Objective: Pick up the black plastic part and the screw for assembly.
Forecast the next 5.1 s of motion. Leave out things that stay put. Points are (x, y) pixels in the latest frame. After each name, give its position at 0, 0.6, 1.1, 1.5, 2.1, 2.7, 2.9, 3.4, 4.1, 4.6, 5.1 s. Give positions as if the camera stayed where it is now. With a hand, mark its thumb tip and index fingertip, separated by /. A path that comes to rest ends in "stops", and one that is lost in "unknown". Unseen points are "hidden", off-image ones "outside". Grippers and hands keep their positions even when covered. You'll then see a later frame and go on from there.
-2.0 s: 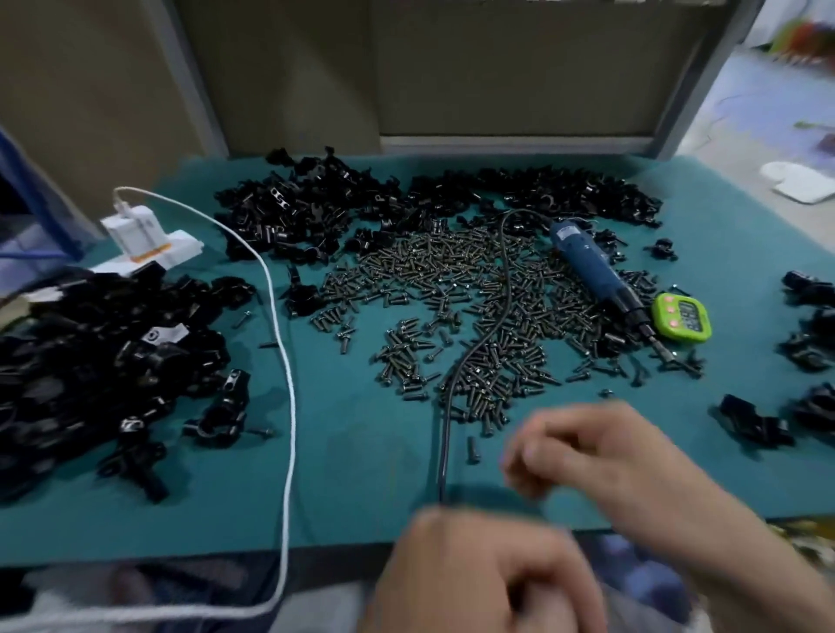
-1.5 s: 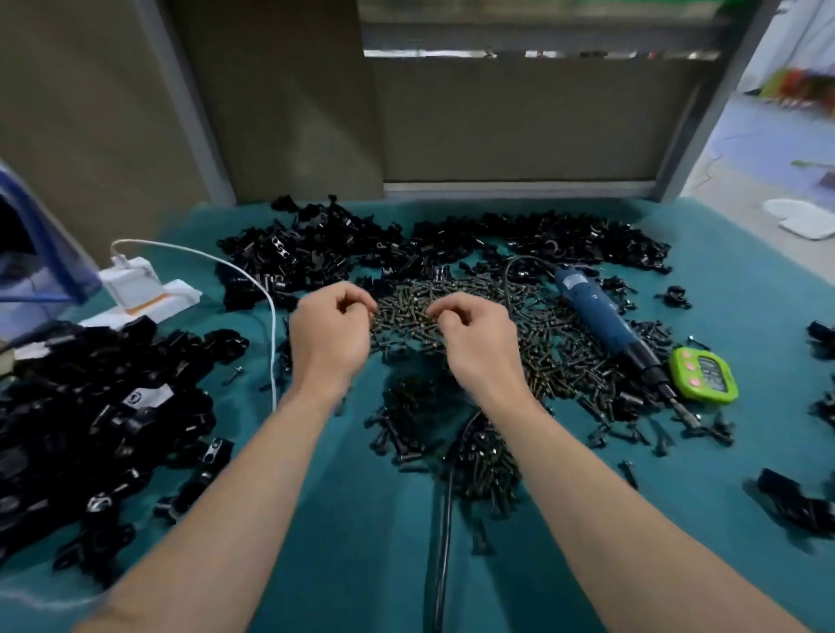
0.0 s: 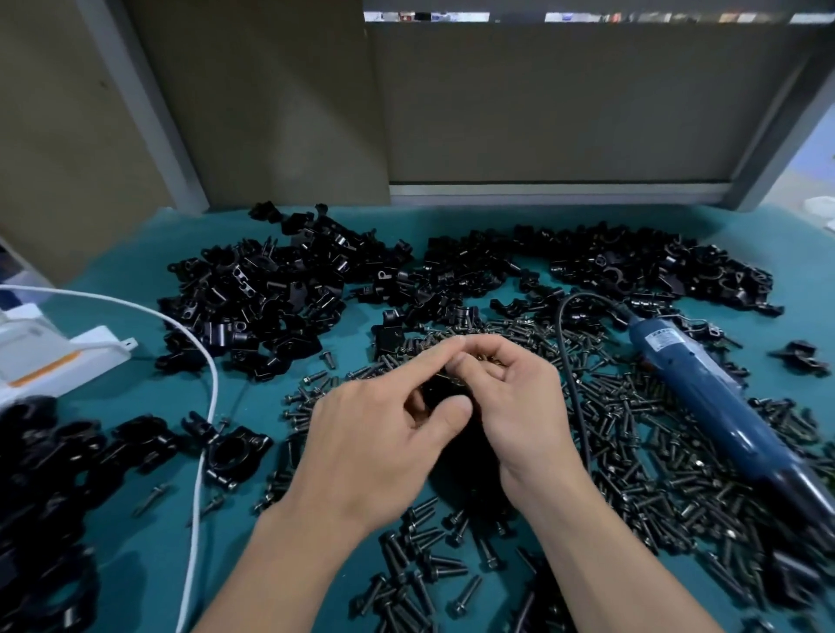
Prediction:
black plastic clamp body: (440, 390) (402, 374) (378, 374) (371, 369) (387, 385) (377, 377) (412, 398) (407, 397) (391, 384) (398, 380) (406, 376)
curved black plastic clamp cap: hidden hidden hidden (485, 309) (444, 388) (444, 348) (421, 360) (417, 379) (418, 364) (411, 374) (428, 362)
left hand: (464, 400)/(469, 333) (414, 354)/(445, 350) (404, 350)/(421, 378) (404, 342)/(407, 381) (436, 370)/(431, 402) (419, 376)/(424, 374) (448, 394)/(441, 409) (442, 392)/(403, 433) (429, 414)/(438, 402) (400, 448)/(413, 344) (423, 421)/(424, 344)
right hand: (446, 357)/(441, 346) (421, 373)/(411, 333) (496, 324)/(475, 310) (519, 313)/(495, 307) (429, 395)/(432, 383) (454, 357)/(462, 346) (432, 370)/(440, 368) (434, 375)/(410, 360) (428, 384)/(412, 346) (423, 392)/(397, 352) (426, 391)/(427, 351)

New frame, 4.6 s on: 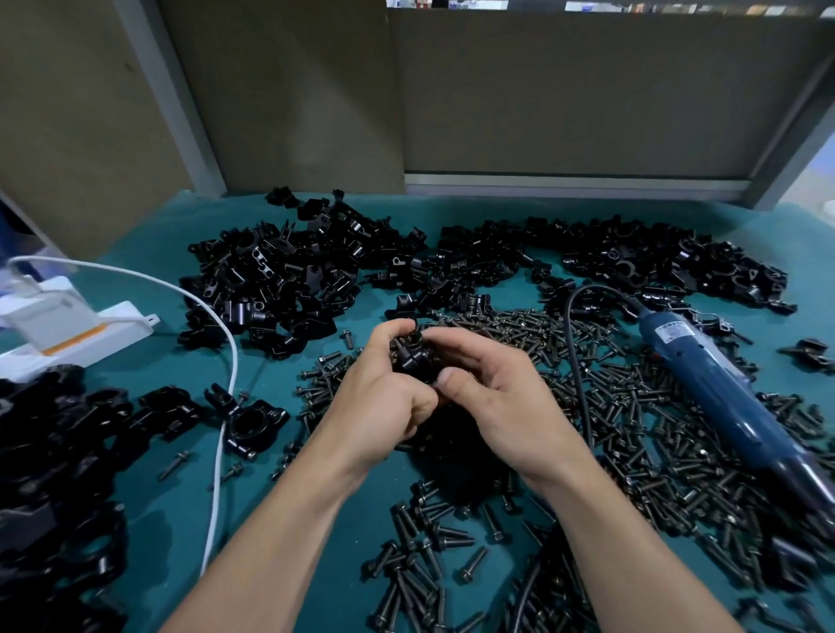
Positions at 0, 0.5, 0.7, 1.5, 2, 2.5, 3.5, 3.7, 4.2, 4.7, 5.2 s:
black plastic clamp body: (412, 360) (421, 356) (441, 343) (407, 337) (423, 385) (432, 387) (434, 393) (436, 393) stops
curved black plastic clamp cap: (425, 355) (442, 343) (454, 333) (420, 330) (435, 377) (449, 379) (452, 385) stops
left hand: (413, 425)/(428, 327) (436, 400)/(439, 326) (451, 345)/(464, 309) (401, 320)/(428, 320) (417, 369)/(442, 361) (442, 378)/(461, 361) (458, 374)/(467, 371) (462, 381)/(467, 371) (466, 393)/(464, 365) (470, 391)/(472, 363) (468, 393)/(475, 382)
right hand: (437, 373)/(414, 332) (440, 371)/(442, 332) (446, 360)/(449, 316) (458, 367)/(463, 355) (462, 520)/(467, 514) (487, 382)/(476, 380) (478, 371)/(475, 387) (483, 372)/(481, 386) (470, 373)/(469, 396) (469, 378)/(467, 396) (471, 373)/(483, 431)

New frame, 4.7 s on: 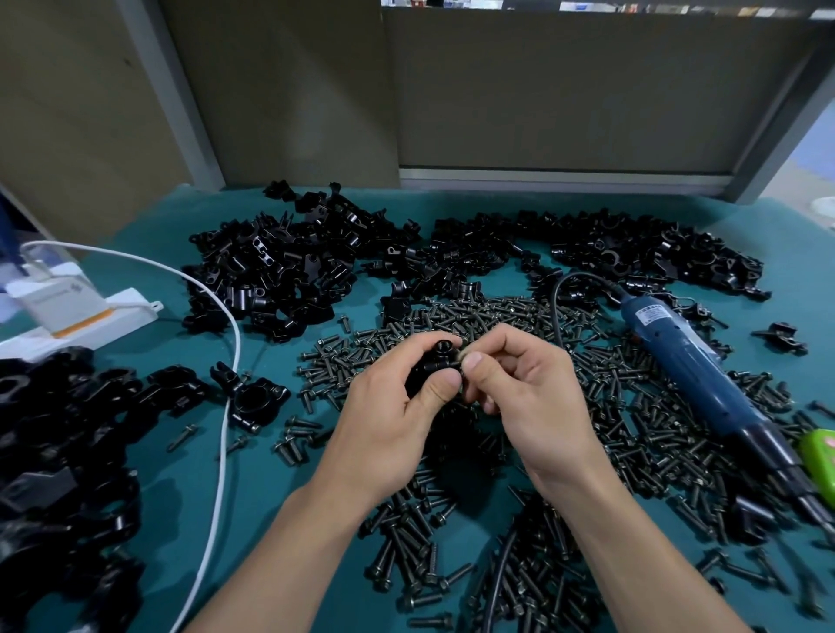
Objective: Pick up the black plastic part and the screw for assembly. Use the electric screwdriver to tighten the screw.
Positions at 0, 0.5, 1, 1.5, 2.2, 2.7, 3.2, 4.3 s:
blue electric screwdriver: (703, 386) (703, 386) (703, 386) (703, 386) (737, 326) (606, 314) (613, 339) (604, 337)
left hand: (459, 364)/(462, 340) (458, 365)/(464, 358) (458, 369)/(465, 361) (454, 368)/(454, 352) (449, 358)/(440, 337) (454, 366)/(445, 338) (452, 367)/(448, 344) (444, 373)/(439, 349)
right hand: (459, 354)/(456, 368) (460, 348)/(471, 401) (464, 352)/(466, 393) (528, 321)/(520, 339) (687, 296)/(704, 285) (571, 279)/(596, 281) (587, 303)/(610, 309) (576, 300)/(596, 305)

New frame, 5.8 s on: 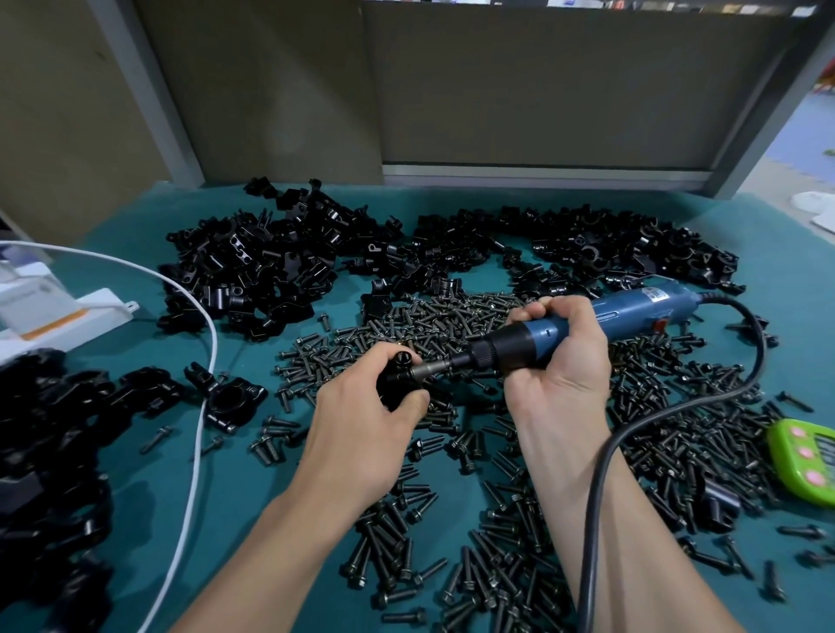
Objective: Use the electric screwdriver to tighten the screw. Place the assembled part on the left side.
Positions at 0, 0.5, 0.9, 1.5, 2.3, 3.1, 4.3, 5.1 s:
blue electric screwdriver: (565, 333) (576, 313) (577, 326) (581, 329) (581, 327) (475, 385) stops
black plastic clamp body: (397, 380) (403, 388) (406, 382) (418, 397) (329, 342) (329, 345) (356, 354) (363, 360)
curved black plastic clamp cap: (407, 369) (410, 379) (416, 374) (430, 390) (342, 336) (341, 338) (368, 347) (376, 353)
dark metal screw: (410, 373) (412, 379) (422, 374) (432, 385) (340, 328) (336, 330) (365, 339) (370, 345)
left hand: (422, 389)/(422, 376) (432, 397)/(426, 394) (438, 389)/(428, 383) (453, 422)/(437, 398) (364, 344)/(352, 329) (356, 335)/(331, 312) (383, 351)/(365, 330) (391, 360)/(375, 342)
right hand: (534, 298)/(557, 298) (541, 283)/(567, 278) (557, 285)/(565, 274) (552, 286)/(564, 293) (575, 288)/(571, 282) (499, 432)/(493, 440) (494, 471)/(492, 478) (548, 419)/(529, 432)

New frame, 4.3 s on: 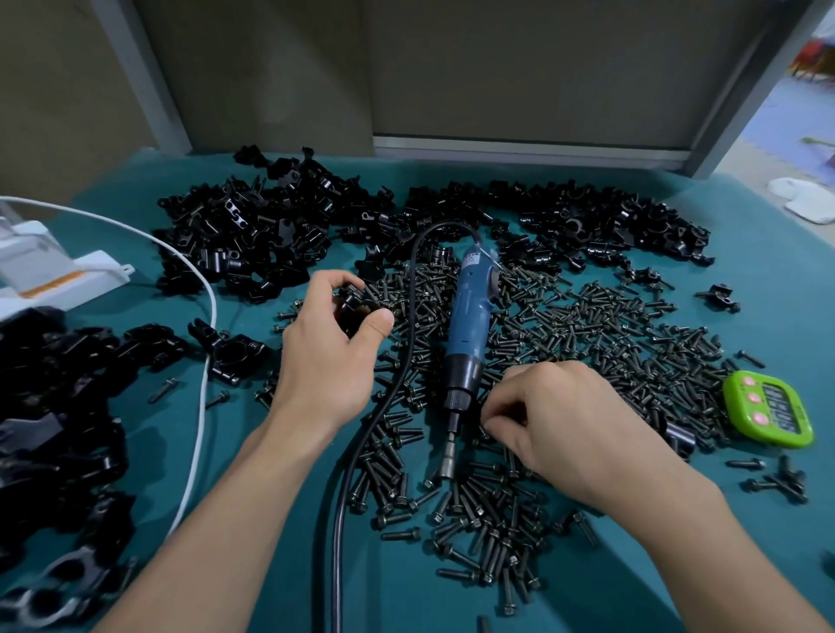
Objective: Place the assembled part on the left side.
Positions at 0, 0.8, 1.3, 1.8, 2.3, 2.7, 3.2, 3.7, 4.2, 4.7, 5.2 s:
black plastic clamp body: (354, 311) (361, 317) (362, 317) (366, 317) (363, 317) (367, 310) (387, 326) (375, 311) (384, 322) (387, 319) (390, 326)
curved black plastic clamp cap: (365, 304) (373, 310) (372, 310) (376, 311) (373, 311) (381, 305) (400, 322) (389, 308) (398, 317) (401, 314) (403, 322)
dark metal screw: (363, 296) (367, 302) (367, 302) (371, 304) (369, 305) (373, 296) (375, 296) (379, 297) (394, 309) stops
dark metal screw: hidden hidden hidden hidden (475, 318) (414, 297) (415, 308) (409, 309) (422, 335) (421, 330) (422, 341)
left hand: (380, 308)/(362, 288) (386, 318)/(372, 299) (389, 319)/(374, 299) (392, 321)/(377, 300) (398, 315)/(381, 295) (399, 317)/(395, 296) (384, 292)/(399, 309) (403, 301)/(404, 299) (422, 322)/(419, 311) (417, 321)/(416, 310) (413, 324)/(417, 317)
right hand: (481, 415)/(479, 422) (531, 371)/(513, 381) (484, 423)/(513, 434) (474, 407)/(495, 418) (473, 305)/(471, 309) (428, 294)/(422, 290) (421, 308)/(416, 296) (411, 299)/(427, 330) (418, 330)/(450, 364) (413, 324)/(436, 351) (422, 342)/(444, 366)

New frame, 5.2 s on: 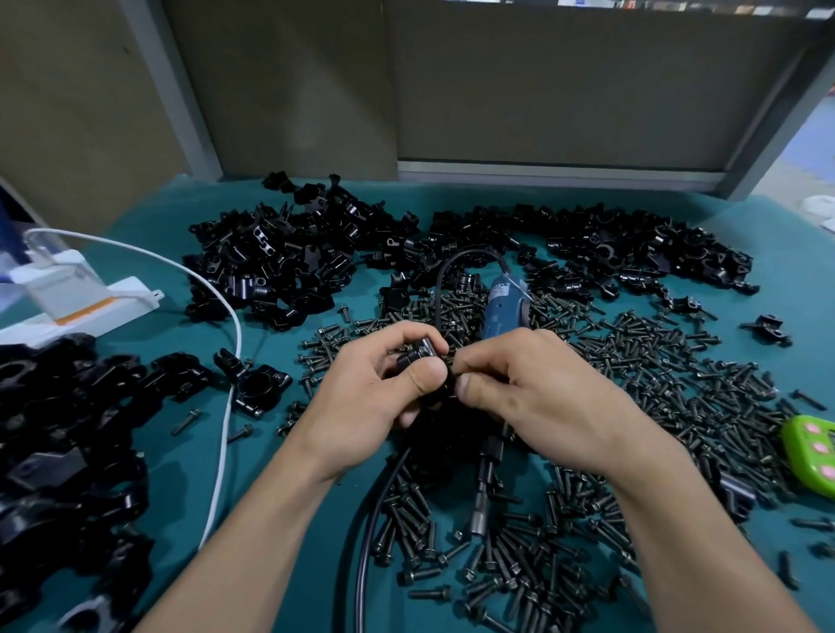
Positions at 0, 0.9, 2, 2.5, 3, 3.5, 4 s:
blue electric screwdriver: (496, 376) (496, 376) (544, 277) (587, 320) (587, 326) (577, 320) (574, 319)
black plastic clamp body: (419, 363) (414, 353) (372, 335) (393, 350) (406, 375) (401, 378) (401, 380)
curved black plastic clamp cap: (433, 359) (429, 348) (386, 330) (406, 344) (419, 380) (414, 387) (414, 391)
dark metal screw: (425, 347) (421, 339) (384, 321) (402, 334) hidden hidden hidden
dark metal screw: (451, 378) (447, 359) hidden hidden (433, 390) (424, 392) (423, 396)
left hand: (444, 362)/(447, 353) (447, 355)/(442, 339) (409, 328)/(404, 337) (418, 336)/(422, 345) (433, 354)/(418, 387) (418, 354)/(408, 395) (416, 356)/(404, 394)
right hand: (452, 379)/(476, 406) (442, 343)/(477, 390) (503, 333)/(499, 259) (549, 294)/(573, 281) (551, 299)/(574, 287) (536, 301)/(567, 291) (532, 302)/(562, 291)

